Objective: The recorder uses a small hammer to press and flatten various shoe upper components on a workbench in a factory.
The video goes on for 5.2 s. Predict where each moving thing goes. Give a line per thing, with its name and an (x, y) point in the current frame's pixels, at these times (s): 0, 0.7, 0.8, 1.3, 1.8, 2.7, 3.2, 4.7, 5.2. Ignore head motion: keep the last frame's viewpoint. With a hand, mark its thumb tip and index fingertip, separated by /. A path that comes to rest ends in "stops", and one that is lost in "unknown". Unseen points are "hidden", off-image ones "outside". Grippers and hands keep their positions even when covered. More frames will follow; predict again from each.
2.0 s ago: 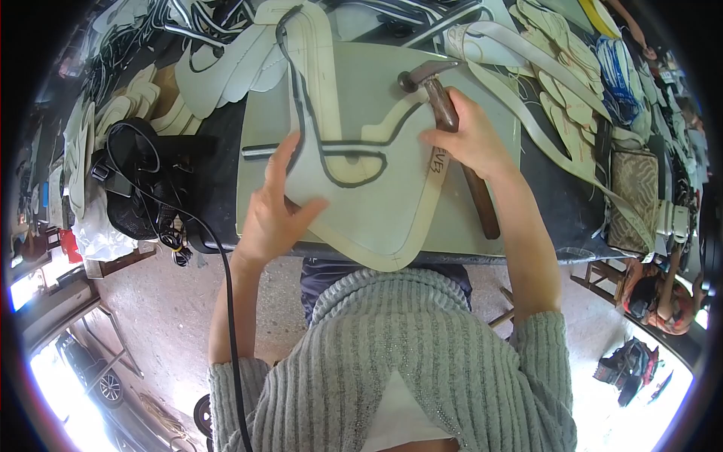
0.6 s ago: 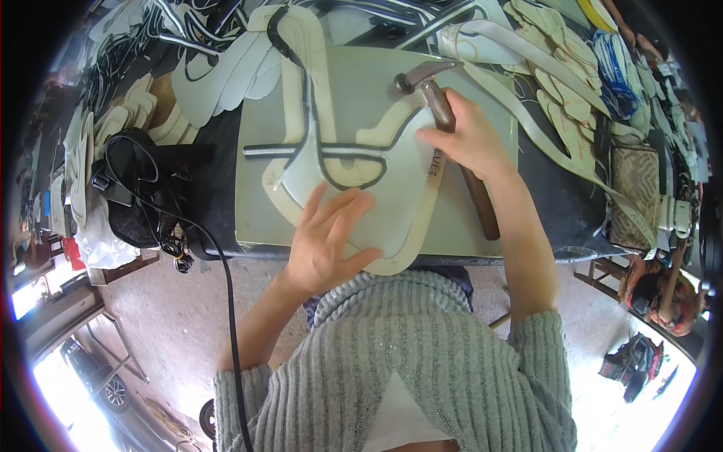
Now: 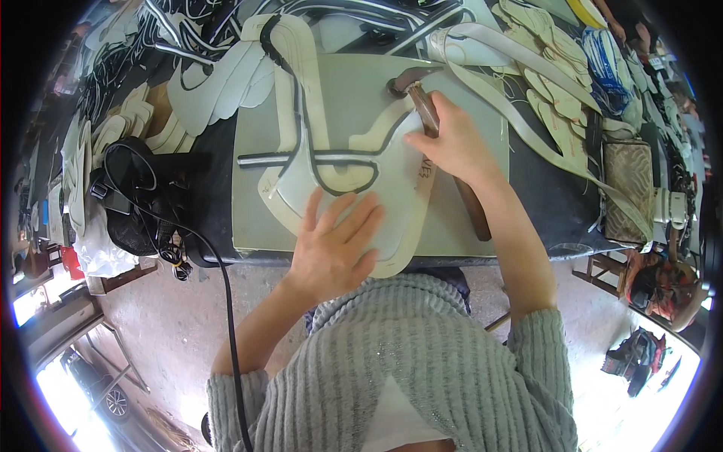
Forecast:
small hammer with wooden handle: (443, 140) (444, 140) (444, 139) (440, 135) (452, 164) (433, 168) (446, 173) (463, 182) (469, 205)
left hand: (370, 253)/(378, 210) (370, 257)/(377, 216) (369, 256)/(377, 215) (415, 212)/(406, 167) (412, 231)/(406, 180) (353, 219)/(331, 171) (391, 252)/(379, 195) (425, 233)/(423, 182) (399, 267)/(421, 231)
right hand: (407, 136)/(429, 120) (403, 148)/(431, 117) (403, 146)/(431, 115) (399, 141)/(424, 103) (415, 145)/(435, 135) (403, 144)/(419, 148) (423, 137)/(422, 143) (446, 145)/(446, 150) (452, 173)/(451, 179)

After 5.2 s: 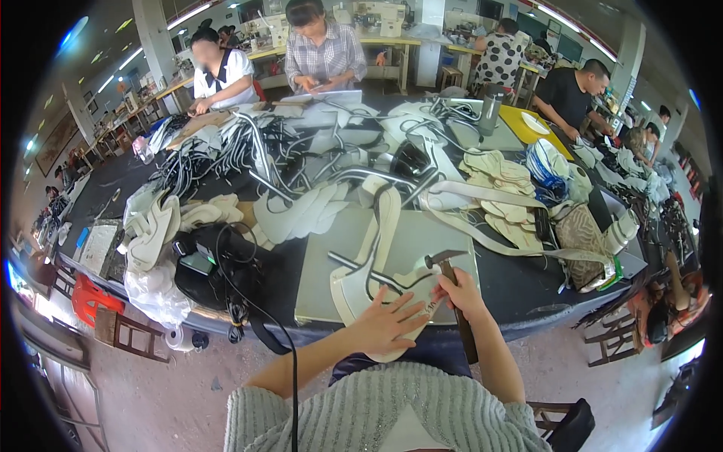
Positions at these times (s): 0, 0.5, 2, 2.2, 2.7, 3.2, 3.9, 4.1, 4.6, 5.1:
small hammer with wooden handle: (455, 295) (483, 288) (470, 286) (470, 276) (474, 281) (473, 284) (471, 281) (470, 285) (472, 283) (470, 276)
gray and cream shoe upper with striped trim: (377, 299) (385, 300) (392, 291) (390, 294) stops
left hand: (411, 342)/(424, 315) (425, 332)/(432, 297) (425, 280)/(432, 266) (423, 287)/(435, 276) (424, 291)/(433, 277) (423, 287)/(428, 279) (426, 280)/(425, 269) (425, 278)/(426, 265) (425, 280)/(428, 273) (425, 281)/(429, 274)
right hand: (440, 275)/(441, 281) (471, 278)/(476, 283) (460, 290)/(467, 287) (461, 281)/(469, 279) (458, 283)/(467, 279) (457, 283)/(465, 280) (458, 279)/(468, 279) (457, 286)/(467, 283) (455, 285)/(465, 283) (457, 276)/(466, 275)

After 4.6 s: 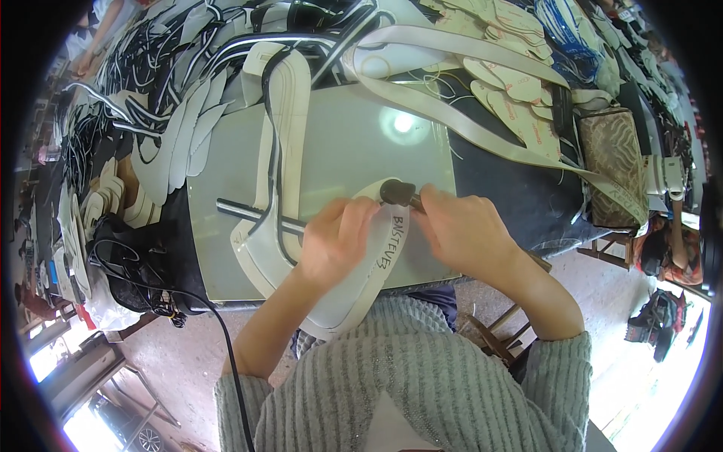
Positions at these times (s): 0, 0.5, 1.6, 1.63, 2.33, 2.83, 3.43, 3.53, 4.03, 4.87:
small hammer with wooden handle: (446, 216) (444, 212) (442, 222) (442, 221) (437, 223) (435, 211) (433, 216) (435, 231) (431, 232) (426, 236)
left hand: (366, 211)/(369, 206) (366, 213)/(370, 208) (361, 222)/(360, 216) (361, 221)/(360, 215) (357, 228)/(355, 221) (355, 226)/(356, 221) (356, 225)/(357, 223) (355, 226)/(354, 221) (352, 233)/(347, 222) (347, 239)/(340, 227)
right hand: (417, 220)/(434, 214) (419, 211)/(436, 208) (415, 221)/(433, 215) (414, 219)/(433, 215) (408, 221)/(428, 217) (399, 218)/(418, 211) (400, 226)/(418, 219) (402, 231)/(420, 222) (397, 234)/(416, 226) (393, 237)/(412, 230)

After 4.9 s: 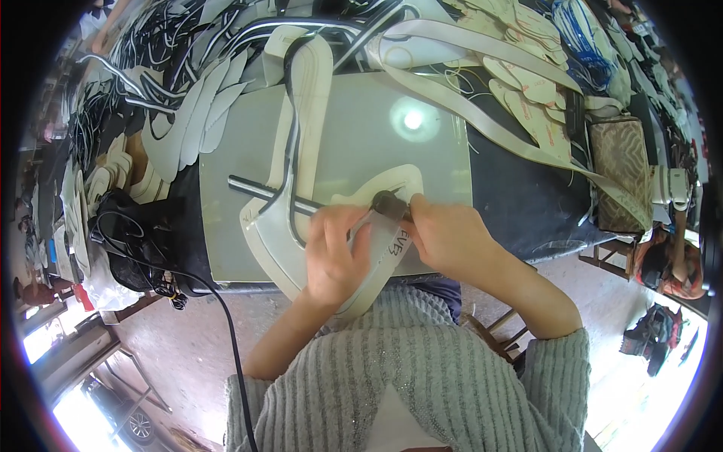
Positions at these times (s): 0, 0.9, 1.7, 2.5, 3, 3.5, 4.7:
left hand: (359, 226)/(354, 212) (356, 230)/(362, 218) (354, 231)/(357, 221) (353, 232)/(357, 219) (355, 231)/(360, 222) (351, 233)/(350, 219) (346, 234)/(343, 213)
right hand: (405, 224)/(424, 219) (406, 217)/(426, 212) (405, 218)/(428, 213) (406, 227)/(428, 220) (395, 224)/(420, 220) (396, 228)/(419, 220) (390, 235)/(414, 227)

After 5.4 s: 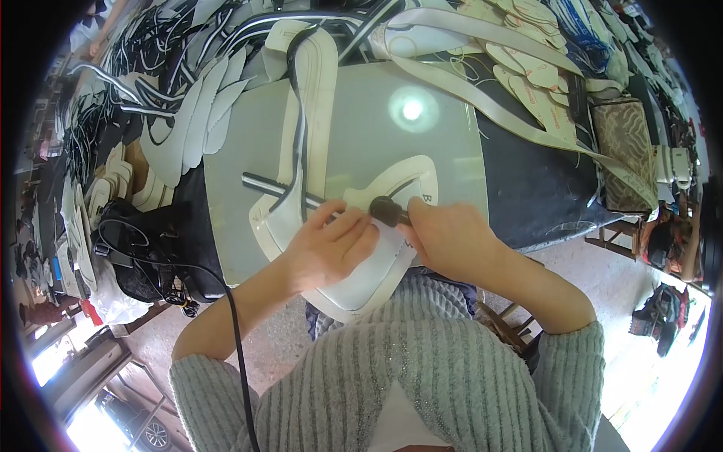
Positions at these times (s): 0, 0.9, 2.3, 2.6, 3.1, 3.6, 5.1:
small hammer with wooden handle: (437, 232) (435, 235) (453, 220) (454, 220) (450, 218) (451, 214) (460, 166)
gray and cream shoe upper with striped trim: (332, 237) (333, 237) (362, 230) stops
left hand: (357, 243)/(370, 229) (351, 240)/(362, 234) (372, 203)/(379, 189) (370, 200)/(386, 191) (362, 213)/(386, 202) (364, 205)/(378, 199) (370, 204)/(376, 185)
right hand: (404, 227)/(424, 221) (398, 232)/(423, 227) (425, 216)/(447, 216) (422, 215)/(446, 214) (417, 209)/(442, 209) (416, 207)/(438, 207) (439, 155)/(453, 161)

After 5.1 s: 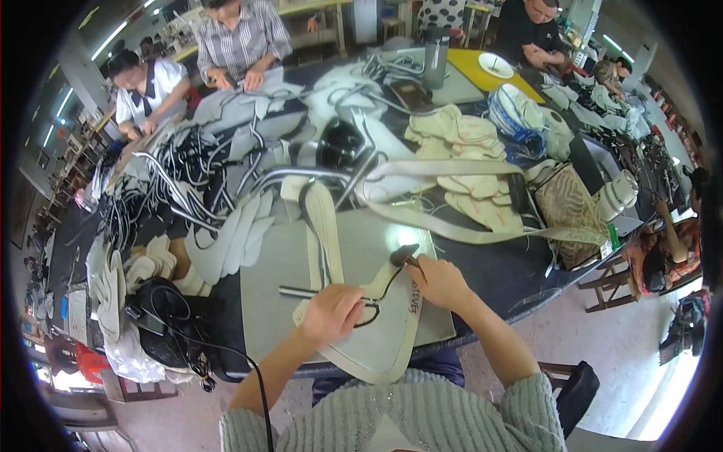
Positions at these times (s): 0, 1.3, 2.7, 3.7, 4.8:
small hammer with wooden handle: (427, 273) (434, 303) (460, 338) (442, 326) (420, 327)
gray and cream shoe upper with striped trim: (354, 322) (351, 338) (332, 320) (338, 310) (340, 300)
left hand: (361, 306)/(362, 291) (311, 309)/(284, 292) (300, 340)/(288, 313) (346, 342)/(339, 315) (357, 328)/(352, 308)
right hand: (409, 268)/(423, 271) (416, 276)/(419, 280) (444, 321)/(442, 323) (423, 325)/(422, 315) (405, 329)/(410, 322)

